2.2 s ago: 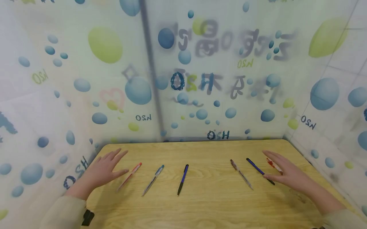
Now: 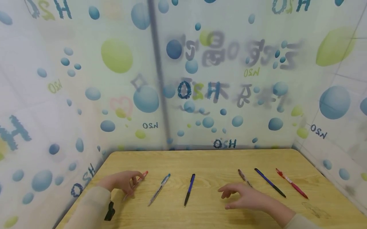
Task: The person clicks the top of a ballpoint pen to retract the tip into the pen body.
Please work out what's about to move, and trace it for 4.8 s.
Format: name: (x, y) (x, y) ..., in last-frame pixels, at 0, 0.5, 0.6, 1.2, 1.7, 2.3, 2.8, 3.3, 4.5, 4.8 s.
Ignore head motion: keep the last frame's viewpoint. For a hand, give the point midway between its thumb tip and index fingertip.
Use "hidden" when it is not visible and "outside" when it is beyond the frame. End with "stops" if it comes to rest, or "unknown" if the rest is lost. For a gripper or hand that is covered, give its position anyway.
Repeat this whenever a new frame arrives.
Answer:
red pen with clear barrel: (136, 184) (137, 184) (137, 184) (139, 184) (150, 177) (166, 174) (178, 174) (188, 173) (193, 172) (193, 171)
left hand: (136, 188) (135, 189) (135, 189) (138, 185) (149, 178) (166, 176) (178, 176) (186, 177) (191, 180) (192, 180)
right hand: (219, 198) (216, 197) (215, 197) (205, 187) (198, 175) (191, 167) (188, 164) (189, 159) stops

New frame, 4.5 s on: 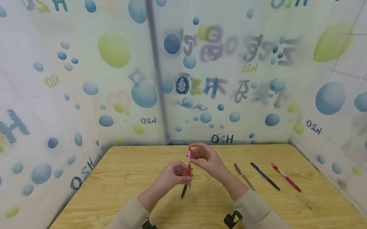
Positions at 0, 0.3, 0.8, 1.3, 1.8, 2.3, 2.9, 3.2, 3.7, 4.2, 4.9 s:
red pen with clear barrel: (190, 167) (190, 166) (191, 166) (191, 166) (191, 166) (192, 166) (185, 171) (174, 171) (157, 169) (148, 171) (143, 175)
left hand: (188, 174) (189, 174) (189, 173) (189, 173) (189, 173) (189, 174) (180, 178) (169, 179) (151, 177) (143, 178) (138, 180)
right hand: (187, 152) (187, 152) (189, 152) (188, 152) (188, 153) (190, 153) (193, 156) (199, 158) (208, 165) (215, 172) (222, 183)

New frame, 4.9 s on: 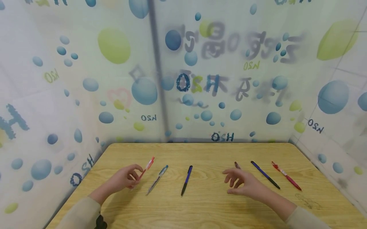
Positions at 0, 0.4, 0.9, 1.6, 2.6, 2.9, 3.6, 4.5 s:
red pen with clear barrel: (143, 173) (142, 175) (135, 177) (128, 182) (128, 179) stops
left hand: (138, 177) (137, 179) (132, 180) (127, 184) (126, 184) (129, 177) (147, 176) (158, 183)
right hand: (222, 182) (223, 185) (223, 189) (224, 190) (225, 185) (222, 180) (213, 175) (210, 176)

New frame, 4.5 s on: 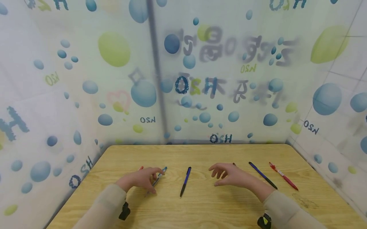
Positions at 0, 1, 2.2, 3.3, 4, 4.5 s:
clear pen with light blue top: (157, 180) (158, 179) (173, 173) (191, 165) (196, 164) (196, 164)
left hand: (157, 184) (156, 184) (173, 174) (188, 167) (193, 168) (194, 169)
right hand: (209, 177) (207, 178) (201, 166) (194, 150) (197, 148) (197, 149)

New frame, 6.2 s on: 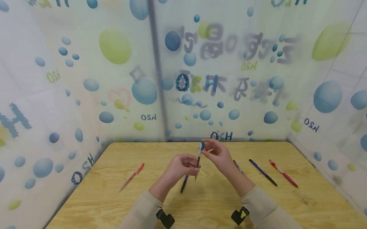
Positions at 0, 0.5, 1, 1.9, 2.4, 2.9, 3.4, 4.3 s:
clear pen with light blue top: (198, 162) (197, 163) (184, 166) (165, 169) (160, 172) stops
left hand: (196, 165) (189, 170) (174, 173) (158, 175) (153, 178) (153, 181) (155, 184) (154, 175)
right hand: (199, 146) (201, 149) (212, 155) (228, 170) (226, 176) (225, 178) (224, 179) (224, 173)

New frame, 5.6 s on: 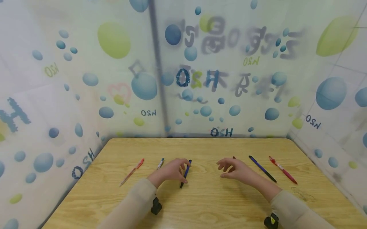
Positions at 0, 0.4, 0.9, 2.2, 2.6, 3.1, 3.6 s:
dark blue pen with black grip: (186, 174) (186, 174) (188, 174) (196, 178) (201, 178) (202, 172) (202, 169)
left hand: (187, 174) (187, 177) (187, 179) (193, 182) (198, 178) (199, 172) (200, 172)
right hand: (216, 169) (217, 170) (215, 171) (206, 167) (208, 167) (208, 165) (206, 158)

